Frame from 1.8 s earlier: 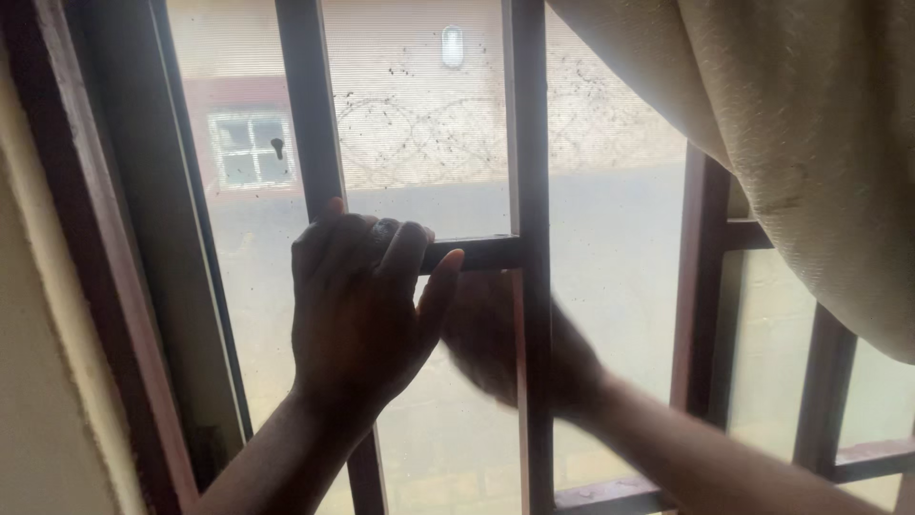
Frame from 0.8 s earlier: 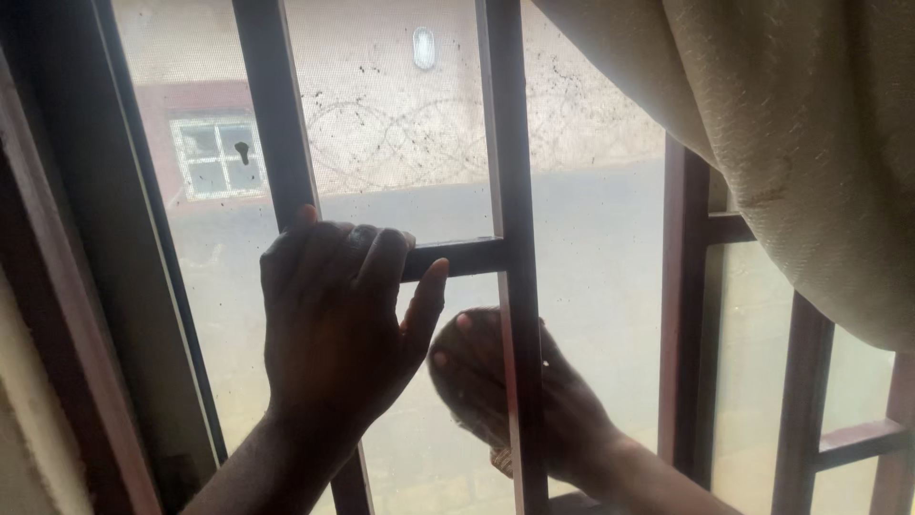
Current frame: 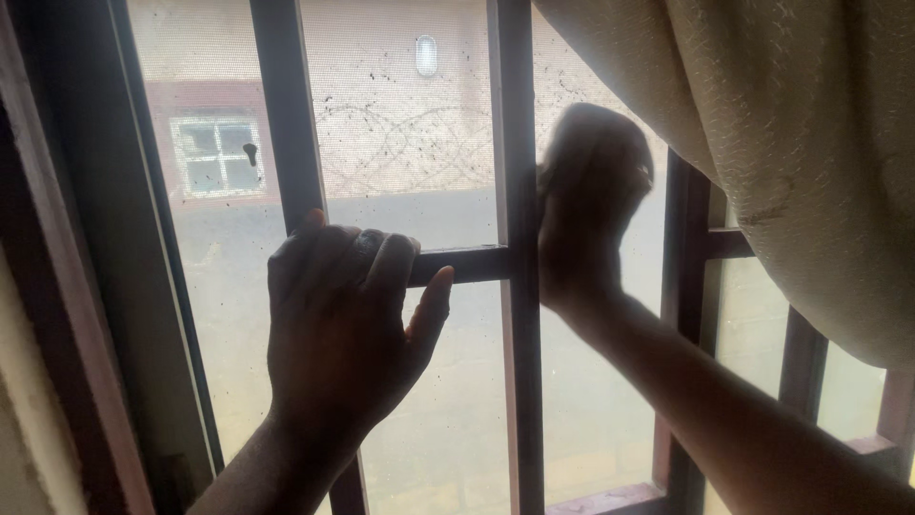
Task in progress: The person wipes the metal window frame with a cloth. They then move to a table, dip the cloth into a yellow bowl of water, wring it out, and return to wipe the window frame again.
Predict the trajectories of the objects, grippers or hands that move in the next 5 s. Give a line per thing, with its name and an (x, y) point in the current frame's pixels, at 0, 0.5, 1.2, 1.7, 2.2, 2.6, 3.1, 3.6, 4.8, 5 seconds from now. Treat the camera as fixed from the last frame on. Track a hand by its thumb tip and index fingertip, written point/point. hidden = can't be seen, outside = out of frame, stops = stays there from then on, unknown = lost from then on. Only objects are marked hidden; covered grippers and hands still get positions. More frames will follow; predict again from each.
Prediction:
grey cleaning cloth: (593, 157) (598, 168) (509, 240) (508, 345) (524, 470) (538, 230) (537, 348) (457, 261) (585, 440) (660, 280)
left hand: (441, 276)/(403, 270) (438, 273)/(402, 267) (436, 271)/(423, 249) (432, 277)/(423, 252) (408, 257)/(404, 244) (364, 270)/(337, 253) (331, 267)/(365, 308) (310, 276)/(346, 314) (346, 255)/(302, 220) (496, 300)/(491, 236)
right hand: (519, 219)/(542, 180) (525, 246)/(544, 206) (500, 238)/(547, 182) (512, 340)/(531, 313) (509, 439)/(526, 409) (555, 191)/(534, 214) (544, 337)/(552, 302) (445, 280)/(439, 214) (584, 423)/(599, 355) (646, 269)/(686, 222)

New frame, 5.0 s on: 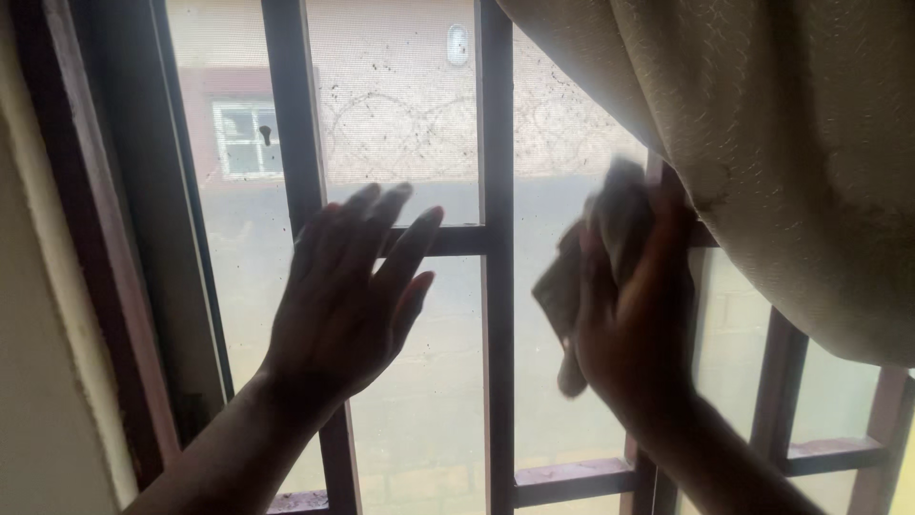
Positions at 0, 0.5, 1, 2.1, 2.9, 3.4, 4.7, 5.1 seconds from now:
grey cleaning cloth: (593, 257) (540, 288) (507, 312) (388, 350) (483, 295) (439, 319) (441, 165) (347, 284)
left hand: (429, 272)/(417, 215) (417, 257)/(408, 215) (358, 253)/(367, 210) (369, 350)/(325, 281) (372, 356)/(335, 287) (375, 364)/(341, 293) (383, 357)/(290, 284) (360, 362)/(274, 294)
right hand: (581, 248)/(618, 204) (512, 312)/(523, 249) (515, 338)/(510, 274) (355, 362)/(361, 317) (446, 301)/(479, 271) (414, 330)/(428, 305) (403, 239)/(401, 215) (361, 314)/(367, 289)

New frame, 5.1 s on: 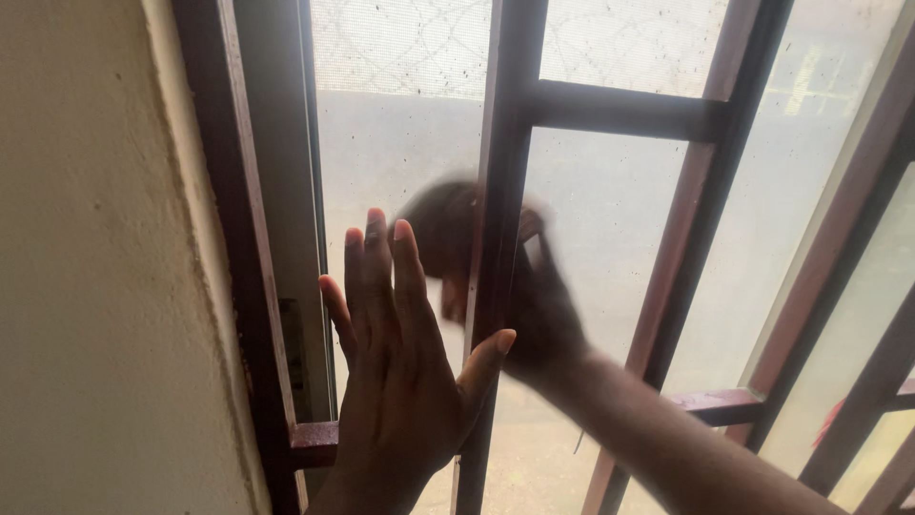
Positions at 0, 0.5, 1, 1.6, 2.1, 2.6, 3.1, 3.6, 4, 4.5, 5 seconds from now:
grey cleaning cloth: (450, 229) (622, 256) (610, 255) (529, 52) (552, 103) (606, 245) (510, 302) (702, 412) (659, 227) (647, 253) (626, 321)
left hand: (502, 337)/(391, 245) (501, 343)/(402, 240) (490, 339)/(395, 244) (500, 333)/(371, 242) (500, 325)/(362, 231) (492, 329)/(371, 234) (464, 327)/(368, 244) (513, 355)/(464, 278) (601, 203)/(623, 100) (487, 195)/(449, 112) (468, 190)/(437, 167)
right hand: (469, 268)/(475, 237) (562, 286)/(588, 255) (536, 286)/(550, 251) (485, 132)/(487, 107) (514, 183)/(509, 161) (488, 293)/(499, 230) (500, 349)/(458, 306) (699, 400)/(703, 336) (642, 249)/(690, 203) (644, 236)/(629, 243) (594, 310)/(600, 306)

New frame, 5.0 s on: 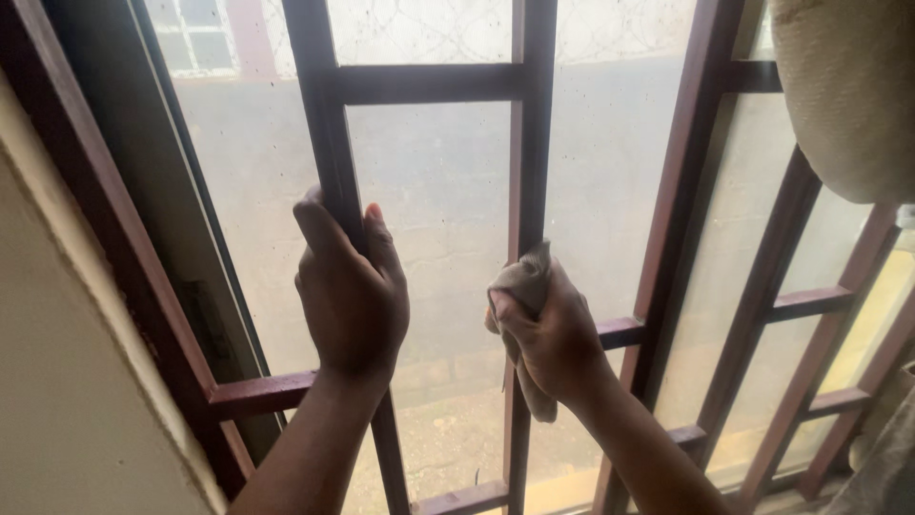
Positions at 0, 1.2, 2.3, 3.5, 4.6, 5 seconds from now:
grey cleaning cloth: (523, 300) (522, 213) (523, 337) (505, 249) (461, 307) (447, 298)
left hand: (365, 208)/(335, 193) (367, 216)/(334, 203) (366, 222)/(337, 211) (366, 229)/(336, 217) (535, 356)/(494, 314) (503, 308)/(421, 276)
right hand: (495, 293)/(504, 290) (522, 185)/(591, 135) (500, 325)/(522, 312) (492, 231)/(513, 214) (486, 271)/(463, 275) (613, 289)/(490, 303)

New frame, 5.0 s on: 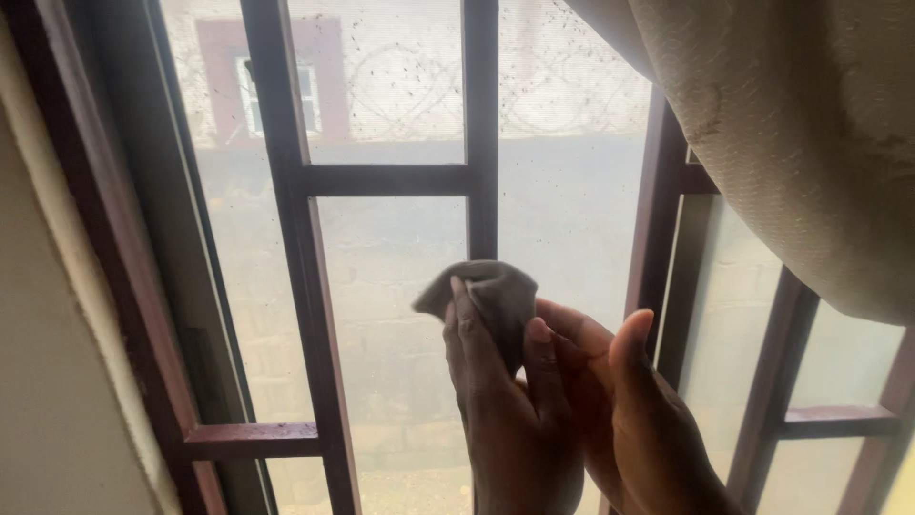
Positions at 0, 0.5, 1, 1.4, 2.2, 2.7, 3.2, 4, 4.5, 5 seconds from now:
grey cleaning cloth: (486, 308) (194, 223) (447, 368) (430, 236) (429, 214) (346, 249) (489, 292) (511, 341) (500, 358) (491, 349)
left hand: (535, 322)/(465, 286) (280, 246)/(214, 235) (462, 373)/(417, 334) (459, 233)/(455, 234) (467, 225)/(445, 239) (376, 258)/(377, 237) (479, 274)/(495, 243) (530, 325)/(560, 294) (530, 316)/(514, 281) (518, 309)/(527, 282)
right hand: (638, 314)/(526, 317) (544, 248)/(582, 203) (487, 318)/(519, 320) (509, 262)/(548, 294) (520, 259)/(551, 299) (546, 268)/(576, 304) (538, 279)/(569, 310) (544, 272)/(566, 299) (539, 299)/(567, 333) (539, 311)/(562, 338)

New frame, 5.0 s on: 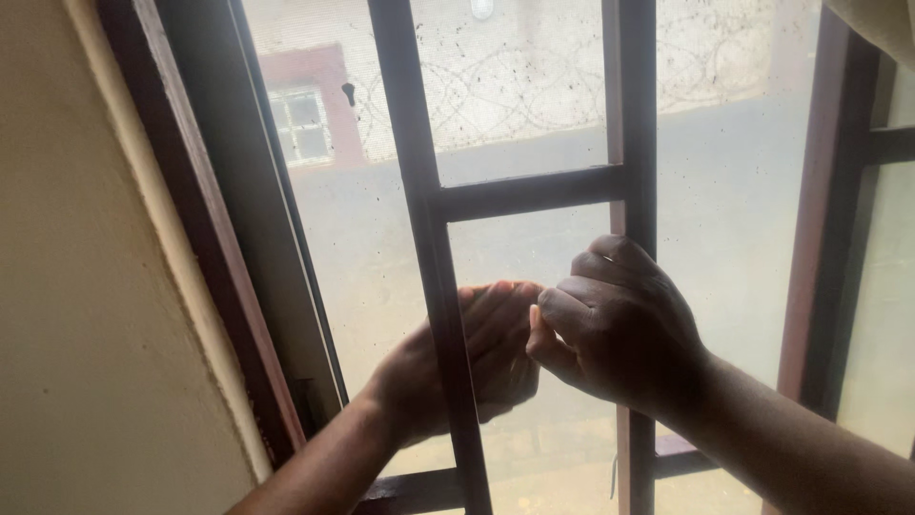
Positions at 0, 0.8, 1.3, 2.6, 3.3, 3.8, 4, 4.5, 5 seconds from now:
grey cleaning cloth: (493, 358) (445, 257) (442, 253) (390, 262) (445, 217) (442, 237) (444, 280) (429, 281) (366, 346)
left hand: (518, 310)/(524, 280) (471, 212)/(445, 183) (461, 242)/(450, 203) (417, 251)/(418, 199) (474, 193)/(463, 159) (473, 256)/(498, 197) (462, 299)/(493, 236) (439, 298)/(452, 202) (397, 372)/(379, 269)
right hand: (540, 308)/(569, 335) (578, 273)/(630, 196) (581, 260)/(588, 217) (574, 260)/(585, 224) (572, 257)/(585, 218) (578, 253)/(589, 216) (586, 253)/(597, 219) (577, 273)/(587, 239) (573, 281)/(603, 210)

